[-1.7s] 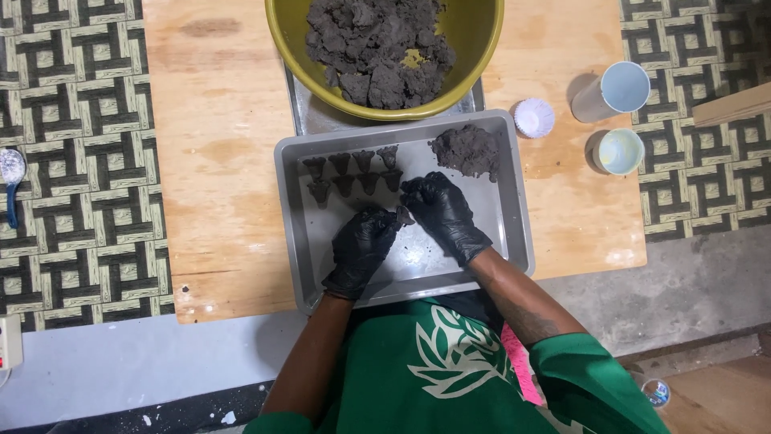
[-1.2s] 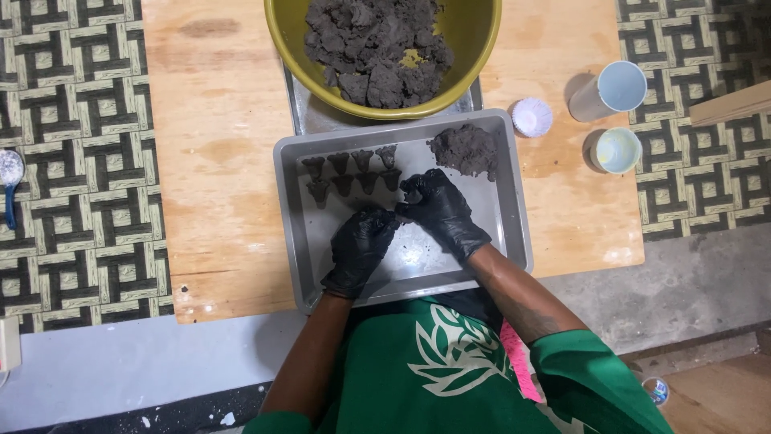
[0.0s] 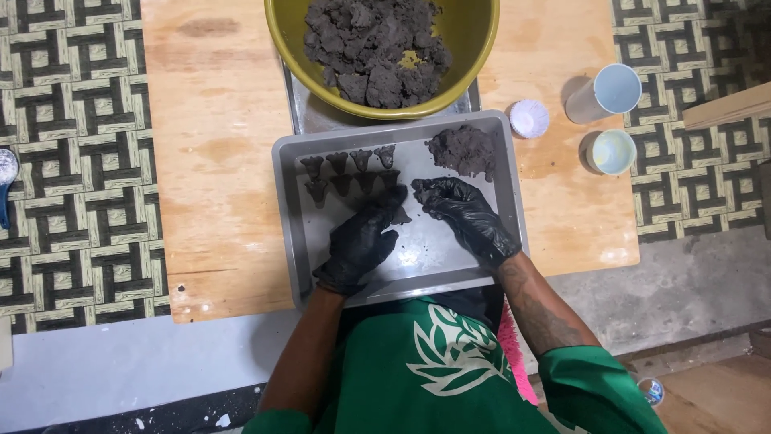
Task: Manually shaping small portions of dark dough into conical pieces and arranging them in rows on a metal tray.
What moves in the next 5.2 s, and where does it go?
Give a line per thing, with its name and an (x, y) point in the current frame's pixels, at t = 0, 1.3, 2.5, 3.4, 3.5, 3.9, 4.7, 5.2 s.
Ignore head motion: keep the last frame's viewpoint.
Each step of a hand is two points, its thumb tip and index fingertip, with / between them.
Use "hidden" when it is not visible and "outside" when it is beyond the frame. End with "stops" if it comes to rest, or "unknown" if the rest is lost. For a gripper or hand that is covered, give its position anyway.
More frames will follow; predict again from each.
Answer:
left hand: (404, 231)/(404, 209) (406, 219)/(403, 201) (392, 220)/(396, 205) (390, 218)/(395, 203) (392, 217)/(395, 205) (394, 217)/(397, 203) (384, 209)/(380, 209) (372, 212)/(371, 207)
right hand: (423, 197)/(422, 183) (404, 209)/(409, 207) (398, 212)/(407, 210) (394, 219)/(404, 209) (398, 215)/(405, 206) (402, 203)/(414, 204) (397, 207)/(412, 197) (389, 197)/(411, 203)

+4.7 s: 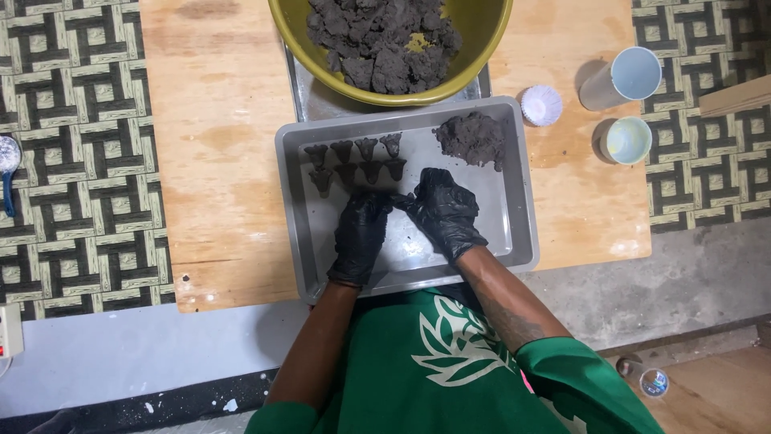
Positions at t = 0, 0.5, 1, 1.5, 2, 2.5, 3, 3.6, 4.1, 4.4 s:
left hand: (390, 199)/(387, 199) (378, 202)/(378, 197) (382, 202)/(379, 195) (385, 199)/(379, 194) (385, 201)/(374, 194) (408, 213)/(403, 180) (407, 212)/(410, 190) (389, 207)/(382, 198) stops
right hand: (404, 198)/(420, 187) (396, 188)/(419, 193) (391, 195)/(421, 197) (398, 202)/(427, 196) (401, 209)/(427, 192) (422, 212)/(430, 191) (437, 195)/(441, 175) (413, 220)/(400, 175) (410, 219)/(404, 191) (406, 218)/(403, 195)

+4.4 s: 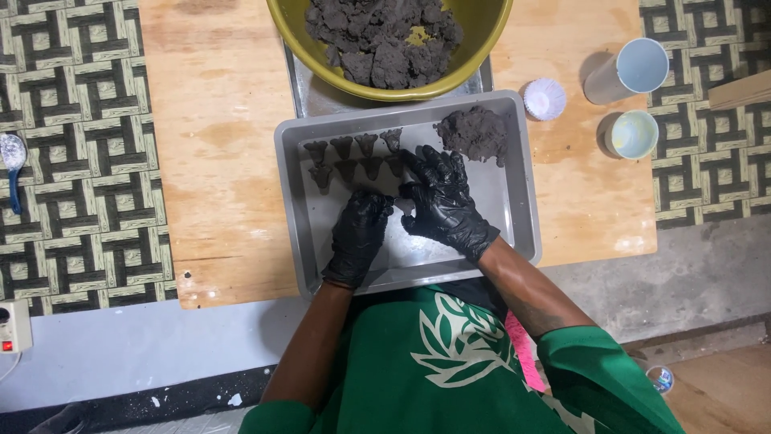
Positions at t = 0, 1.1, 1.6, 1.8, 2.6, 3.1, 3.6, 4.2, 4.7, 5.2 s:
small bell-shaped metal cutter filled with dark dough: (405, 205) (403, 206) (403, 202) (407, 200) (450, 210) (439, 221) (436, 221) (433, 225) (375, 231) (412, 228)
left hand: (390, 206)/(379, 196) (394, 204)/(386, 197) (394, 201)/(387, 190) (391, 200)/(385, 186) (413, 208)/(396, 189) (434, 221)/(425, 200) (430, 226)/(419, 207) (449, 237)/(421, 205) (386, 234)/(363, 207) (417, 231)/(408, 206)
right hand: (405, 216)/(402, 193) (408, 210)/(407, 191) (405, 200)/(401, 185) (391, 212)/(400, 193) (454, 206)/(422, 193) (444, 239)/(437, 214) (435, 225)/(424, 213) (441, 239)/(418, 210) (448, 212)/(445, 178) (398, 220)/(397, 205)

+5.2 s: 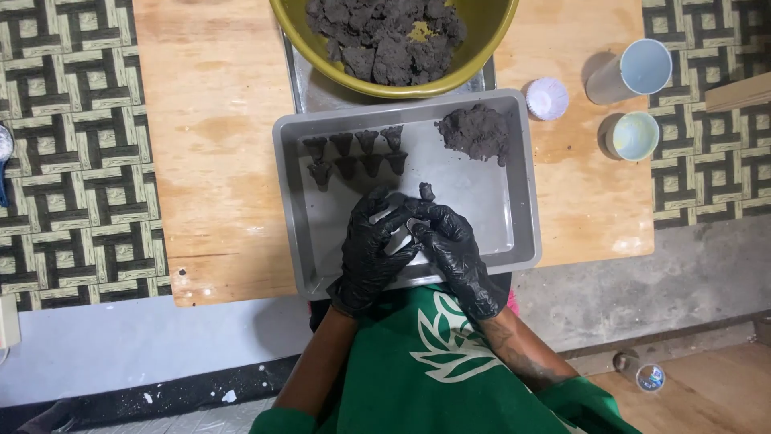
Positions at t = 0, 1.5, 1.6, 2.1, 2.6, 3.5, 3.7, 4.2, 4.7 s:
small bell-shaped metal cutter filled with dark dough: (416, 227) (415, 227) (414, 225) (409, 210) (398, 206) (381, 199) (383, 201) (391, 205) (392, 205)
left hand: (420, 229)/(412, 204) (416, 237)/(406, 204) (422, 233)/(411, 202) (416, 187)/(397, 186) (409, 205)/(388, 200) (381, 203)/(369, 186) (375, 202)/(376, 194) (388, 215)/(398, 207) (395, 205)/(390, 194)
right hand: (402, 219)/(401, 203) (408, 215)/(407, 208) (408, 214)/(407, 208) (409, 205)/(413, 181) (398, 219)/(399, 194) (375, 208)/(376, 191) (390, 208)/(391, 174) (385, 207)/(388, 185) (384, 209)/(388, 195)

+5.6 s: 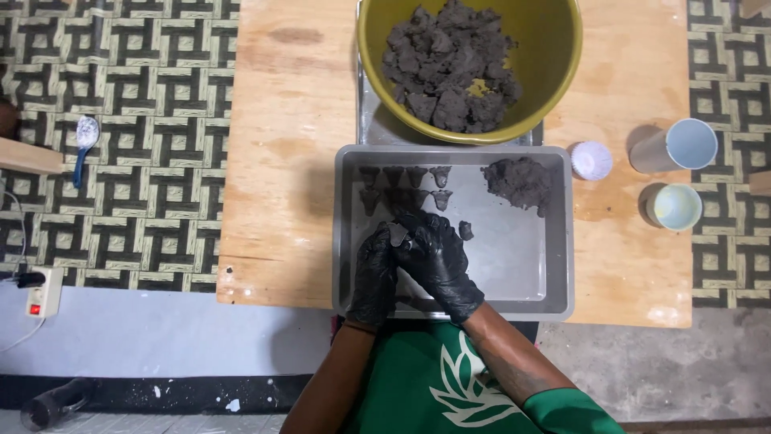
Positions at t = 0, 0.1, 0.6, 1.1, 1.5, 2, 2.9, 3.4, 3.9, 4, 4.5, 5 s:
small bell-shaped metal cutter filled with dark dough: (398, 234) (392, 233) (379, 222) (372, 222) stops
left hand: (392, 234)/(384, 221) (385, 236)/(374, 219) (391, 254)/(357, 230) (385, 228)/(339, 200) (399, 238)/(342, 204) (383, 239)/(359, 208) (399, 253)/(362, 209) (392, 238)/(353, 203) (385, 234)/(353, 207) (384, 234)/(353, 207) (374, 229)/(351, 209) (382, 234)/(359, 211)
right hand: (390, 245)/(402, 218) (383, 239)/(407, 218) (356, 235)/(370, 200) (358, 234)/(366, 203) (360, 231)/(369, 205) (373, 228)/(368, 200) (362, 221)/(367, 205) (371, 230)/(371, 210) stops

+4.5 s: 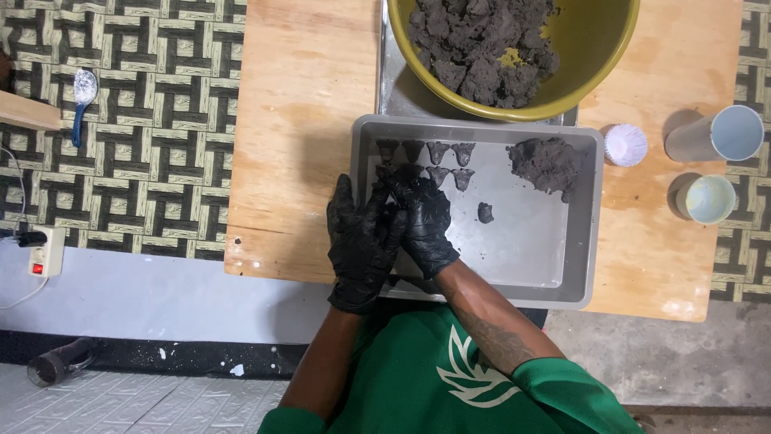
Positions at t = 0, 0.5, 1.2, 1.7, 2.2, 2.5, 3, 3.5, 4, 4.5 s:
right hand: (390, 207)/(394, 185) (384, 206)/(390, 186) (397, 209)/(393, 190) (394, 206)/(392, 190) (386, 190)/(396, 182) (389, 193)/(397, 187) (390, 187)/(400, 188) (387, 196)/(393, 193) (389, 191)/(400, 189) (381, 203)/(392, 195)

